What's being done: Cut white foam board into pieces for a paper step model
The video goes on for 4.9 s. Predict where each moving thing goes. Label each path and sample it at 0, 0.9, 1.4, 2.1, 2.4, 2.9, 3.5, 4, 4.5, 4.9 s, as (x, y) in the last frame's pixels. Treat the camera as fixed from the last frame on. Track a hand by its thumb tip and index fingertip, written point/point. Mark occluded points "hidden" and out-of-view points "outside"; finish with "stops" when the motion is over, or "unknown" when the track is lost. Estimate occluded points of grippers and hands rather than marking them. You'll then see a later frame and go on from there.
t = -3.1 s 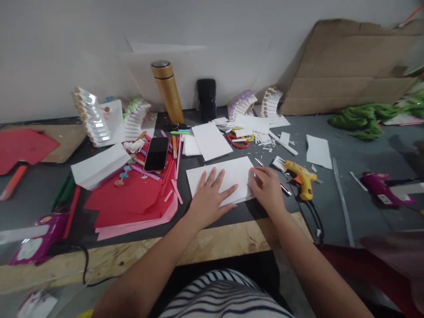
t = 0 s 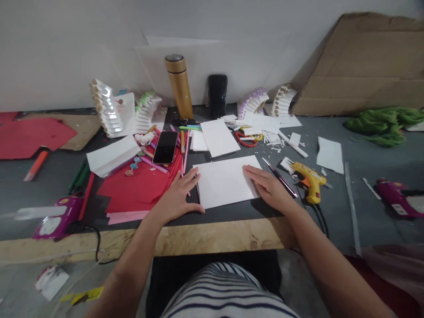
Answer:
purple craft knife: (280, 178) (280, 178) (280, 178) (280, 178) (280, 178) (277, 173) (276, 177) (261, 171) (252, 172) (250, 172)
left hand: (205, 210)/(202, 175) (206, 211)/(202, 176) (202, 201)/(201, 175) (239, 191)/(238, 174) (239, 190)/(236, 175) (243, 182)/(239, 167) (243, 182)/(241, 166) stops
right hand: (256, 182)/(242, 172) (255, 182)/(241, 172) (254, 182)/(240, 172) (254, 183)/(240, 173) (279, 173)/(272, 170) (279, 179)/(279, 178) (278, 179)/(280, 179) (260, 172)/(258, 164) (252, 172)/(250, 162) (251, 171)/(249, 162)

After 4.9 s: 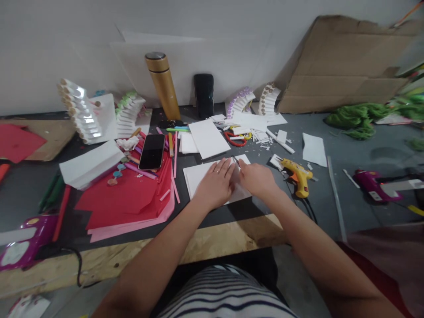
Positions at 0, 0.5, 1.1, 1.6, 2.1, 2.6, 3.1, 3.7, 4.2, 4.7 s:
purple craft knife: (242, 171) (242, 172) (241, 172) (242, 173) (244, 174) (245, 178) (247, 182) (250, 189) (254, 196) (258, 205)
right hand: (243, 171)/(240, 162) (244, 172)/(241, 166) (244, 175)/(242, 167) (244, 177)/(243, 168) (248, 179)/(244, 169) (249, 185)/(245, 173) (253, 190)/(248, 176) (257, 200)/(250, 181) (263, 209)/(255, 189) (268, 221)/(258, 196)

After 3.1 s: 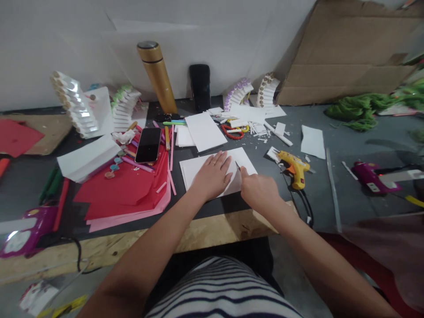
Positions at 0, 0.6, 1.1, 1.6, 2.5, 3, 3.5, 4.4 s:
large white foam board: (219, 174) (219, 174) (219, 174) (219, 175) (220, 175) (219, 174) (219, 173) (222, 164)
white rectangular template board: (210, 176) (211, 176) (211, 176) (211, 176) (211, 177) (211, 176) (211, 175) (214, 167)
purple craft knife: (242, 174) (245, 180) (249, 187) (253, 196) (258, 204) (269, 202) (266, 166) (259, 159)
right hand: (249, 182)/(244, 168) (252, 191)/(246, 174) (258, 200)/(250, 181) (262, 212)/(253, 188) (269, 222)/(257, 198) (272, 210)/(268, 202) (260, 170)/(260, 173) (253, 163)/(254, 173)

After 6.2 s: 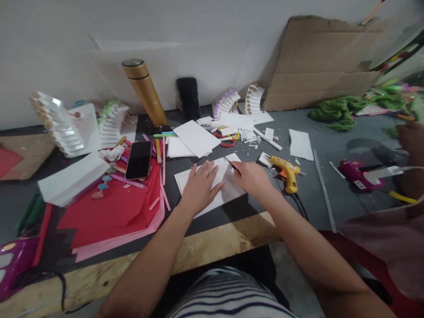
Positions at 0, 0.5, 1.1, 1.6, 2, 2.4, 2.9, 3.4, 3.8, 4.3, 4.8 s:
large white foam board: (212, 184) (213, 184) (214, 184) (216, 184) (216, 183) (207, 185) (206, 186) (203, 186) (207, 188) (217, 171) (221, 195)
white rectangular template board: (205, 186) (206, 187) (207, 187) (209, 186) (208, 185) (206, 183) (205, 184) (203, 184) (207, 190) (216, 178) (213, 203)
purple craft knife: (236, 169) (233, 168) (241, 184) (257, 206) (274, 188) (255, 184) (256, 170) (239, 177) (247, 187) (252, 181) (265, 162)
narrow white foam strip: hidden hidden hidden hidden hidden (239, 173) (243, 159) stops
left hand: (222, 183)/(219, 168) (218, 182)/(224, 168) (221, 181)/(224, 168) (221, 182)/(224, 169) (233, 199)/(222, 168) (222, 208)/(215, 172) (214, 208)/(213, 173) (184, 196)/(174, 182) (190, 194)/(183, 180) (196, 187)/(193, 177) (199, 178)/(199, 161)
right hand: (238, 171)/(233, 170) (235, 175)/(234, 173) (249, 193)/(243, 183) (267, 221)/(255, 200) (265, 195)/(271, 188) (245, 193)/(257, 183) (245, 177)/(258, 169) (232, 182)/(240, 188) (239, 193)/(245, 188) (250, 168)/(254, 184) (262, 167)/(254, 175)

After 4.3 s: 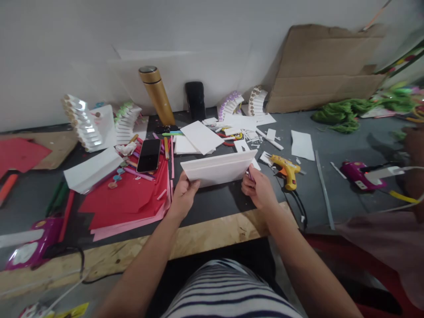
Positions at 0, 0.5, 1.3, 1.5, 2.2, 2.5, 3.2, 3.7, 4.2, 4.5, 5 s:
large white foam board: (219, 166) (222, 187) (228, 179) (224, 181) (216, 181) (215, 181) (213, 180) (214, 181) (218, 182) stops
white rectangular template board: (219, 172) (215, 193) (225, 180) (222, 182) (214, 180) (213, 180) (208, 181) (209, 182) (216, 182) stops
purple craft knife: (251, 176) (263, 158) (243, 155) (240, 155) (237, 157) (233, 158) (231, 158) (234, 155) (237, 155) stops
left hand: (199, 180)/(198, 171) (203, 170)/(203, 157) (193, 159)/(199, 149) (193, 160)/(196, 150) (185, 155)/(193, 156) (188, 157)/(190, 157) (187, 154)/(188, 155) (180, 155)/(189, 154) (180, 154)/(193, 152) stops
right hand: (250, 164)/(254, 179) (260, 162)/(253, 170) (232, 169)/(234, 167) (228, 171)/(230, 169) (223, 171)/(225, 157) (221, 172)/(223, 156) (223, 173)/(222, 158) (224, 174)/(224, 156) stops

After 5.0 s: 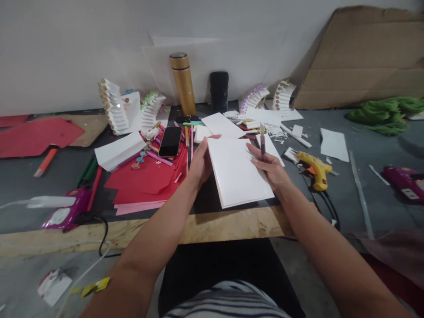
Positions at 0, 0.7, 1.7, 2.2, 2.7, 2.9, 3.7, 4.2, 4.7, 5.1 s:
large white foam board: (240, 170) (241, 170) (234, 176) (233, 173) (232, 175) (232, 177) (229, 179) (231, 169) stops
white rectangular template board: (237, 170) (238, 170) (230, 176) (228, 175) (228, 176) (228, 177) (225, 180) (227, 170) stops
purple craft knife: (263, 143) (263, 143) (257, 154) (268, 150) (269, 149) (245, 164) (231, 173) (234, 163) stops
left hand: (206, 137)/(218, 140) (206, 136)/(219, 138) (213, 151)/(215, 149) (215, 149)/(215, 146) (213, 151)/(215, 148) (210, 153)/(213, 150) (197, 165)/(197, 157) (214, 171)/(209, 160) (211, 162)/(202, 145) (209, 161)/(201, 145)
right hand: (250, 161)/(248, 146) (250, 160)/(248, 146) (249, 162)/(249, 156) (262, 153)/(257, 160) (261, 156)/(256, 156) (246, 168)/(242, 166) (244, 176)/(240, 173) (245, 167)/(243, 165) (246, 166)/(244, 156) (246, 167)/(243, 157)

